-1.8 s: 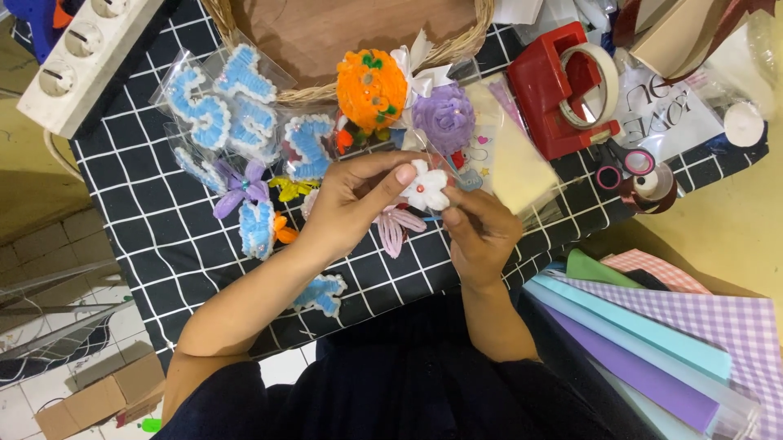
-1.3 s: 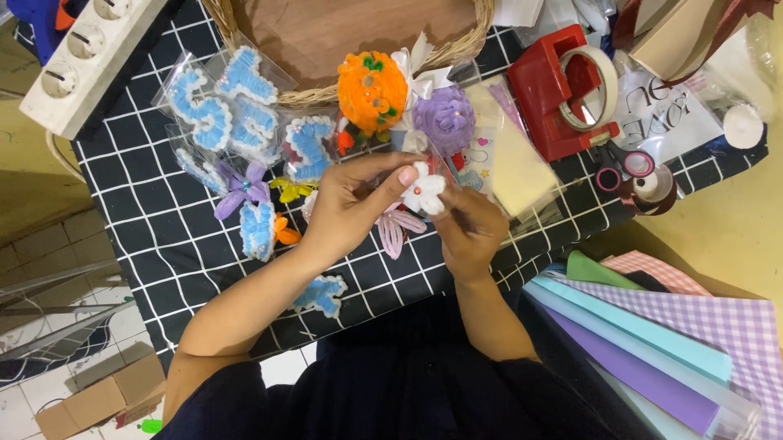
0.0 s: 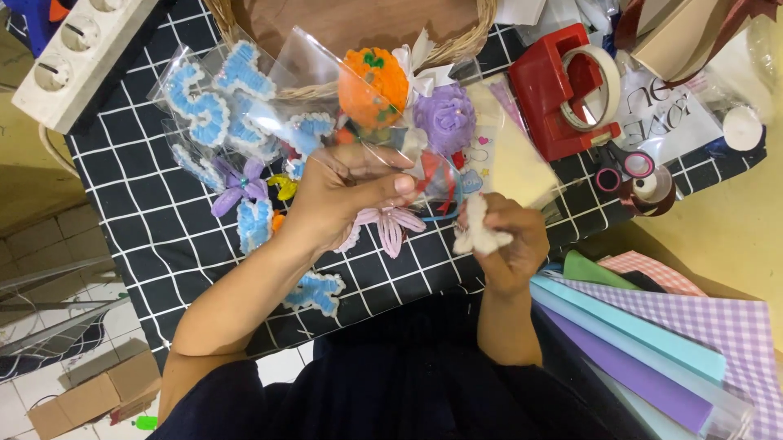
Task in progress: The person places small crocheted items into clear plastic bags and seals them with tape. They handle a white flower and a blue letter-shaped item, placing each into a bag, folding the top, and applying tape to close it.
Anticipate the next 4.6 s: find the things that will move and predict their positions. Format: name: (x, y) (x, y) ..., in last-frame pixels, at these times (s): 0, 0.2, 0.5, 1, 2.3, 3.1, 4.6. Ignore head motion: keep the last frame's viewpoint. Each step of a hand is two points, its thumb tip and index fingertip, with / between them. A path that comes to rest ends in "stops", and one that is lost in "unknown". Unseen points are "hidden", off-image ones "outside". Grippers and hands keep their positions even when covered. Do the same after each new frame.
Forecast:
white pipe-cleaner flower: (478, 232) (460, 250) (459, 239) (452, 221) (439, 175) (440, 174) (435, 180)
small clear plastic bag: (349, 116) (355, 119) (361, 130) (408, 174) (436, 126) (438, 124) (421, 132)
left hand: (410, 183)/(408, 160) (414, 190)/(412, 166) (425, 209)/(423, 179) (425, 231)/(437, 194) (413, 173)/(416, 175) (423, 181)/(418, 191) (383, 148)/(367, 112)
right hand: (472, 245)/(490, 224) (459, 267)/(463, 244) (459, 251)/(462, 230) (458, 234)/(468, 199) (439, 183)/(462, 161) (434, 180)/(459, 151) (421, 198)/(448, 159)

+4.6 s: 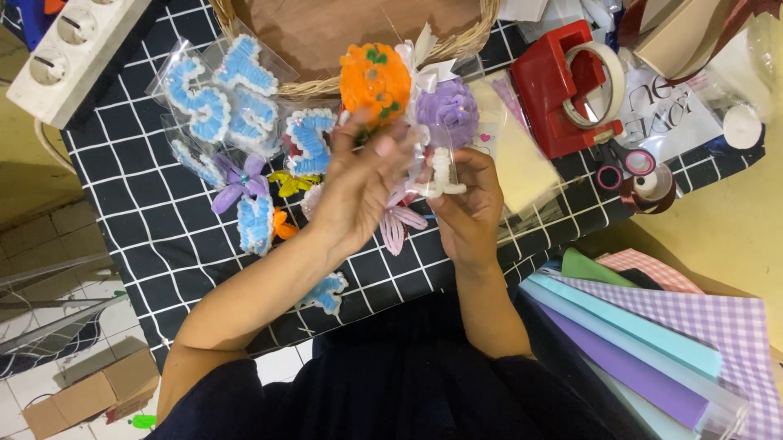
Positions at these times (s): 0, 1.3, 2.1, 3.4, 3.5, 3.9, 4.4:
white pipe-cleaner flower: (439, 177) (442, 168) (433, 160) (429, 161) (429, 161) (429, 155) (437, 155)
small clear plastic bag: (426, 128) (395, 121) (379, 102) (388, 108) (388, 108) (391, 108) (402, 113)
left hand: (388, 144)/(371, 108) (426, 172)/(410, 114) (418, 166)/(404, 107) (418, 159)/(412, 119) (416, 159)/(410, 119) (420, 156)/(411, 105) (427, 171)/(416, 105)
right hand: (425, 195)/(453, 156) (437, 183)/(458, 157) (438, 174)/(437, 175) (450, 165)/(438, 173) (450, 172)/(432, 180) (442, 176)/(432, 173) (447, 171)/(442, 167)

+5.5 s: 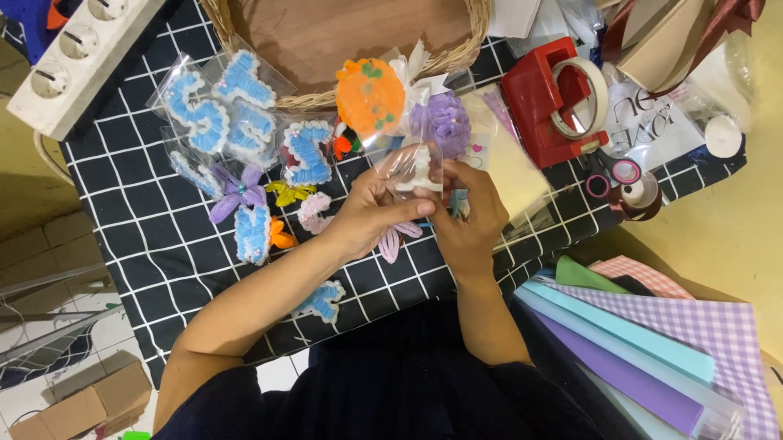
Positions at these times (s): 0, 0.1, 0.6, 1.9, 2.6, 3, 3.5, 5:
white pipe-cleaner flower: (420, 174) (420, 173) (417, 174) (403, 162) (390, 177) (379, 185) (377, 170) (381, 163)
small clear plastic bag: (399, 132) (399, 132) (384, 141) (387, 144) (362, 152) (360, 162) (367, 158) (378, 161)
left hand: (434, 207)/(428, 145) (429, 206)/(423, 145) (398, 155)/(411, 136) (386, 152)/(410, 158) (367, 135)/(401, 124) (361, 136)/(374, 111) (386, 160)/(390, 130) (381, 147)/(385, 118)
right hand: (419, 186)/(446, 161) (425, 184)/(443, 162) (428, 187)/(438, 156) (394, 254)/(418, 206) (415, 212)/(412, 189) (372, 260)/(390, 197) (359, 259)/(385, 191) (363, 249)/(390, 176)

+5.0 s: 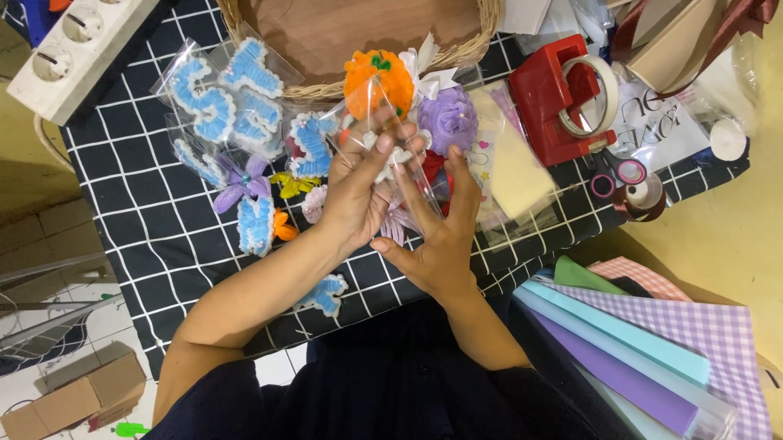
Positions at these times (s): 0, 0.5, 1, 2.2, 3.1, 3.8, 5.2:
white pipe-cleaner flower: (387, 156) (384, 148) (382, 144) (423, 157) (404, 146) (417, 145) (422, 169)
small clear plastic bag: (384, 154) (383, 153) (387, 152) (439, 164) (425, 155) (431, 129) (427, 155)
left hand: (388, 140)/(391, 111) (385, 141)/(393, 113) (400, 153)/(405, 127) (399, 149)/(412, 132) (395, 154)/(404, 120) (411, 166)/(402, 120) (396, 146)/(412, 128)
right hand: (367, 243)/(396, 170) (366, 242)/(392, 176) (357, 232)/(388, 166) (448, 234)/(446, 170) (445, 198)/(432, 162) (447, 137)/(474, 101) (464, 144)/(456, 133)

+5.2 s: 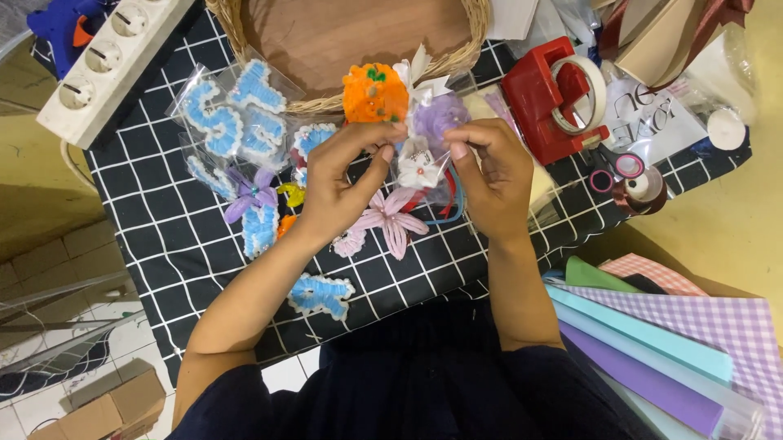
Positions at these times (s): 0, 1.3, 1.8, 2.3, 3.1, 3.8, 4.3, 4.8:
white pipe-cleaner flower: (418, 167) (421, 172) (426, 175) (426, 170) (436, 174) (426, 155) (417, 146) (414, 139)
small clear plastic bag: (422, 154) (423, 158) (429, 170) (428, 165) (432, 180) (435, 152) (426, 137) (424, 128)
left hand: (393, 147)/(406, 128) (399, 168)/(400, 124) (407, 174)/(412, 148) (410, 165)/(413, 140) (411, 195)/(410, 122) (413, 176)/(396, 101) (407, 170)/(385, 101) (404, 167)/(382, 97)
right hand: (457, 141)/(448, 131) (439, 156)/(440, 122) (449, 160)/(449, 151) (431, 187)/(454, 145) (438, 208)/(437, 214) (461, 185)/(462, 190) (599, 143)/(608, 132) (590, 122)/(599, 116)

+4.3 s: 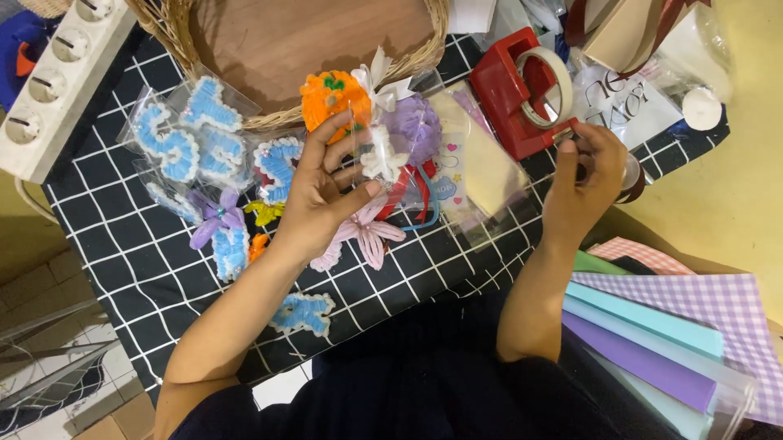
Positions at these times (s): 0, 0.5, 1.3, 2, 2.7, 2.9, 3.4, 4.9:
right hand: (570, 138)/(580, 125) (561, 117)/(569, 110) (574, 114)/(585, 105) (564, 110)/(575, 117) (564, 120)/(583, 136) (569, 120)/(590, 136) (613, 122)/(596, 138) (556, 116)/(571, 104)

